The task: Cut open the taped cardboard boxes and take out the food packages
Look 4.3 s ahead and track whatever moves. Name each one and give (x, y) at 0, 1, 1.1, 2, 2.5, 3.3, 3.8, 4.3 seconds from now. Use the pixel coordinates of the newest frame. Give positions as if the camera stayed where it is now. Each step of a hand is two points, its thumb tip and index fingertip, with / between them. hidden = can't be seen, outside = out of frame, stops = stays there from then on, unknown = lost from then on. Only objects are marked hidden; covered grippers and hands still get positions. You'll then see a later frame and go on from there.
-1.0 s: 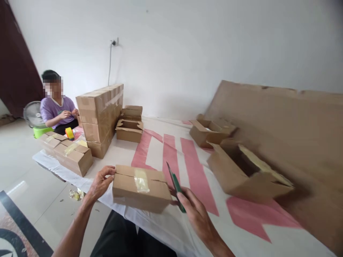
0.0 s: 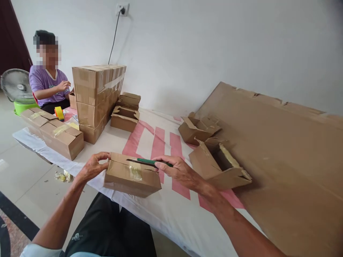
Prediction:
small taped cardboard box: (132, 176) (132, 176) (132, 176) (132, 176) (131, 175) (135, 177) (138, 177) (141, 178)
green utility knife: (149, 162) (143, 160) (143, 160) (151, 162) (146, 160) (152, 165) (176, 171) (175, 190)
left hand: (113, 163)/(114, 161) (114, 166)/(115, 163) (114, 166)/(115, 163) (114, 165)/(116, 163) (113, 164)/(115, 162) (117, 165)/(119, 164) (119, 165)/(121, 163) (121, 174)/(123, 158)
right hand: (154, 162)/(151, 167) (147, 159)/(145, 165) (146, 159)/(145, 165) (154, 160)/(153, 167) (151, 159)/(162, 167) (160, 165)/(166, 175) (182, 170)/(181, 176) (176, 192)/(173, 188)

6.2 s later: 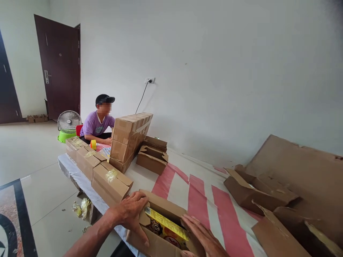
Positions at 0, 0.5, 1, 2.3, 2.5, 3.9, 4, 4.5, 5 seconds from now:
small taped cardboard box: (162, 228) (164, 232) (169, 225) (174, 242) (180, 248) (172, 227) stops
yellow snack box: (166, 226) (166, 226) (166, 226) (179, 222) (185, 217) (182, 191) (181, 189) (171, 171) (171, 174)
left hand: (151, 256)/(154, 203) (152, 256)/(153, 203) (151, 217)/(158, 208) (157, 243)/(147, 198) (161, 237)/(149, 199) (170, 193)/(167, 183) (170, 191)/(164, 177) (164, 184)/(156, 162) (159, 185)/(155, 165)

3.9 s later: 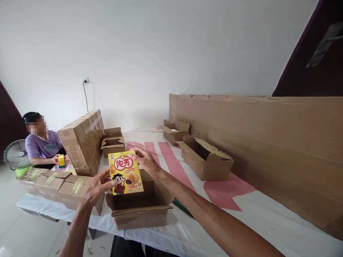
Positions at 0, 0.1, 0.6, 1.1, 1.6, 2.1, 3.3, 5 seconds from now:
yellow snack box: (125, 173) (125, 172) (119, 159) (121, 162) (120, 161) (126, 140) (119, 150) (123, 142)
left hand: (116, 181)/(118, 171) (116, 179)/(115, 168) (117, 174)/(111, 157) (118, 175)/(113, 160) (118, 173)/(113, 158) (120, 143)/(118, 129) (111, 151)/(111, 146) unknown
right hand: (128, 155)/(129, 152) (128, 156)/(129, 150) (126, 166)/(124, 158) (126, 169)/(127, 165) (126, 168)/(126, 159) (136, 151)/(136, 137) (186, 180)/(183, 178) (189, 184)/(186, 180)

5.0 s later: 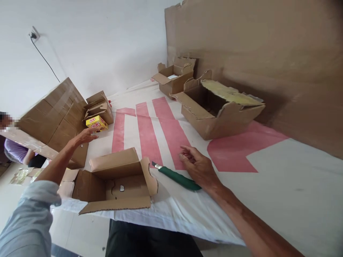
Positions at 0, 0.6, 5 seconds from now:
small taped cardboard box: (115, 186) (118, 191) (91, 136)
right hand: (180, 154)/(177, 148) (182, 155)/(181, 148) (116, 131)/(116, 128)

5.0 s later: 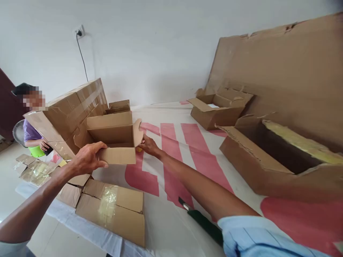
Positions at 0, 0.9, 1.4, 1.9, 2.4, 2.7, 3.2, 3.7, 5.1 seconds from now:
small taped cardboard box: (110, 139) (119, 130) (115, 136) stops
green utility knife: (203, 222) (203, 222) (219, 251) outside (217, 237) outside outside (144, 254) (248, 234)
small taped cardboard box: (111, 209) (111, 209) (128, 221) (152, 237) (149, 242) (150, 244) (149, 244) (150, 243) (152, 250)
left hand: (107, 164)/(107, 152) (115, 144)/(115, 133) unknown
right hand: (135, 142)/(137, 138) (152, 150)/(149, 143) (226, 256)/(226, 248) (230, 251)/(226, 239) (228, 227)/(231, 228) (177, 242)/(173, 233) (170, 240)/(168, 238) (165, 233)/(171, 235) (270, 249)/(259, 237)

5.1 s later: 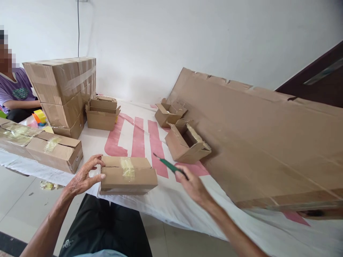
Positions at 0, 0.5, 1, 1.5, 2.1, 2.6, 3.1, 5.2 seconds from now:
green utility knife: (170, 166) (178, 184) (178, 184) (178, 184) (178, 184) (178, 184) hidden hidden
small taped cardboard box: (128, 176) (126, 171) (120, 167) (122, 166) (115, 166) (143, 180) (136, 178) (124, 184)
left hand: (106, 176)/(105, 168) (104, 161)/(102, 153) (91, 153)/(89, 152) (101, 150)/(97, 142) (94, 151)/(94, 143) (126, 157)/(129, 152) (118, 160)/(123, 156) (107, 203)/(101, 157)
right hand: (176, 171)/(173, 171) (157, 178)/(153, 170) (146, 185)/(165, 170) (147, 185)/(158, 171) (128, 198)/(147, 158) (162, 177)/(154, 173) unknown

